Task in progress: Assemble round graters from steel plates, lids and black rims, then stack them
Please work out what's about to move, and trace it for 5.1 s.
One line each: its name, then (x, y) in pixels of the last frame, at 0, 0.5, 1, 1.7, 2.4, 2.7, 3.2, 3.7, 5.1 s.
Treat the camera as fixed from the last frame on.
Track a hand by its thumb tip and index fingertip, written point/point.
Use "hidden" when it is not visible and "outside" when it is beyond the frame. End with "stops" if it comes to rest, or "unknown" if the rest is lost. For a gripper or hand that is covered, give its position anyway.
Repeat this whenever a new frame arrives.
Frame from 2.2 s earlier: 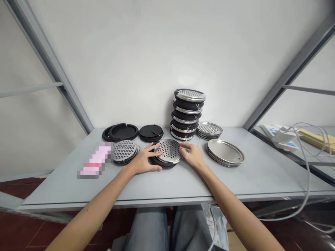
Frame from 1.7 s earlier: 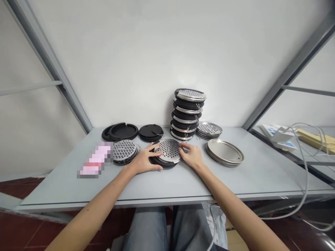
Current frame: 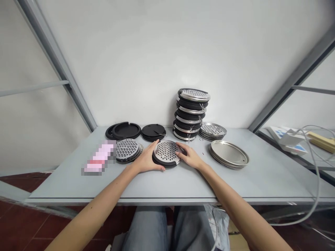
perforated steel grater plate: (166, 151) (167, 151) (168, 151) (169, 152) (169, 153) (170, 150) (170, 141) (171, 142) (172, 144)
black round rim: (165, 155) (166, 154) (168, 154) (168, 155) (169, 156) (170, 153) (170, 145) (171, 145) (172, 148)
left hand: (165, 171)/(159, 139) (164, 170)/(158, 139) (163, 168)/(158, 138) (164, 170)/(160, 140) (166, 173)/(163, 143) (165, 164)/(161, 145) (162, 152)/(161, 144) (160, 151)/(160, 146) (159, 152)/(164, 147)
right hand: (176, 152)/(175, 143) (175, 153)/(175, 142) (178, 166)/(176, 141) unknown

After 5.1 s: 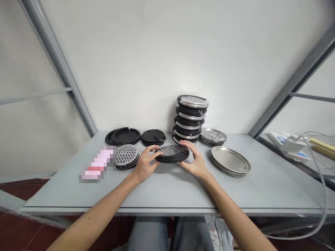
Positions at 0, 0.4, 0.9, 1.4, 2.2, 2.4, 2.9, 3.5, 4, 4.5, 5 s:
perforated steel grater plate: (172, 150) (167, 148) (169, 149) (168, 151) (167, 146) (170, 152) (179, 147) (206, 75) (196, 88) (194, 94) (188, 88)
black round rim: (172, 154) (167, 152) (169, 153) (168, 157) (167, 149) (170, 156) (179, 150) (206, 80) (197, 92) (195, 98) (188, 92)
left hand: (159, 158)/(164, 153) (157, 158)/(162, 152) (159, 157)/(161, 150) (158, 159)/(164, 154) (155, 152)/(156, 146) (158, 160)/(162, 153) (159, 166)/(158, 152) (157, 163)/(160, 159) (158, 162)/(160, 162) (158, 161)/(159, 164) (158, 161)/(158, 165)
right hand: (179, 160)/(180, 143) (176, 162)/(174, 150) (180, 158)/(177, 151) (176, 166)/(171, 156) (179, 156)/(184, 140) (175, 164)/(178, 149) (189, 157)/(189, 148) (208, 84)/(206, 77) (200, 95)/(198, 87) (197, 104)/(194, 95) (196, 101)/(192, 91)

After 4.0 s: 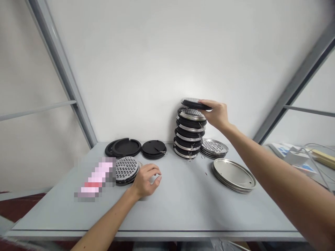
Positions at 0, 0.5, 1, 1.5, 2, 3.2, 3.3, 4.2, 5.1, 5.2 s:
perforated steel grater plate: (196, 102) (194, 107) (187, 102) (187, 100) (189, 106) (192, 106) stops
black round rim: (196, 105) (194, 111) (188, 106) (188, 104) (190, 110) (193, 110) stops
left hand: (159, 176)/(162, 176) (160, 176)/(160, 179) (160, 175)/(159, 180) (159, 173)/(159, 180) (159, 173)/(159, 180) (161, 174)/(159, 181) (161, 174)/(159, 181) (160, 172)/(160, 175) (161, 158)/(163, 155) (161, 158)/(163, 155)
right hand: (199, 108)/(197, 101) (197, 117)/(194, 108) (196, 114)/(192, 105) (196, 111)/(193, 103) (200, 114)/(195, 107) (199, 116)/(196, 108) (199, 118)/(198, 107) (171, 167)/(167, 163) (172, 170)/(168, 169) (172, 170)/(168, 169)

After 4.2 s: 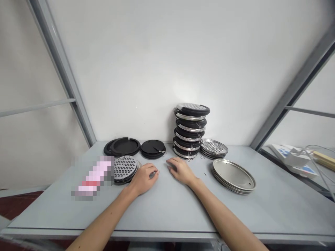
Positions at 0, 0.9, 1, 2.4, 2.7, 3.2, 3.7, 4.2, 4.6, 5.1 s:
round steel lid: (234, 174) (234, 174) (234, 174) (195, 158) (167, 166) (169, 171) (172, 172) stops
perforated steel grater plate: (125, 167) (125, 167) (125, 167) (125, 167) (125, 167) (125, 167) (125, 167) (125, 167) (125, 166) (133, 161)
left hand: (158, 171)/(158, 175) (160, 158)/(161, 155) (160, 158)/(162, 155) (156, 159)/(160, 155) (154, 158)/(160, 157) (159, 168)/(164, 164) (158, 172)/(168, 167) (134, 161)/(128, 147) (132, 172)/(121, 153) (141, 165)/(129, 145)
right hand: (169, 167)/(165, 163) (170, 170)/(166, 168) (170, 170)/(166, 169) (215, 164)/(211, 162) (176, 171)/(172, 172) (176, 166)/(172, 165) (179, 166)/(178, 171) (178, 167)/(179, 174) stops

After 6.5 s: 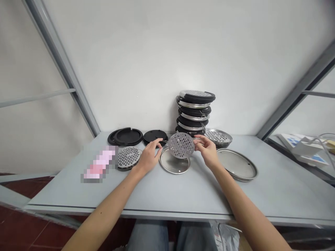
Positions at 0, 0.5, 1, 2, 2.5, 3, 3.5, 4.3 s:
perforated steel grater plate: (181, 145) (183, 139) (180, 144) (177, 161) (176, 161) (175, 162) stops
left hand: (162, 150)/(163, 139) (164, 158)/(166, 146) (167, 163)/(167, 149) (171, 174)/(169, 155) (171, 175)/(169, 161) (170, 176)/(164, 143) (171, 177)/(165, 142) (165, 170)/(169, 154)
right hand: (194, 142)/(194, 137) (197, 139)/(197, 136) (193, 142)/(192, 139) (183, 153)/(181, 153) (178, 156)/(179, 156) (177, 158)/(177, 153) (178, 159)/(177, 155) (186, 152)/(182, 153)

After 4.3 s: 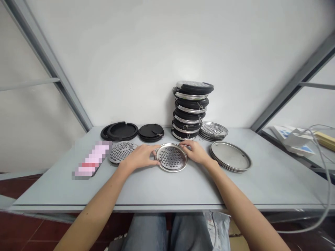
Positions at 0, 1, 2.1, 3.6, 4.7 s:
perforated steel grater plate: (171, 158) (170, 156) (173, 162) stops
left hand: (160, 164)/(164, 147) (168, 171)/(167, 144) (167, 178)/(171, 151) (167, 178)/(167, 151) (164, 174)/(166, 150)
right hand: (182, 146)/(178, 146) (171, 155)/(170, 142) (174, 150)/(169, 147) (172, 152)/(169, 153) (175, 145)/(170, 150)

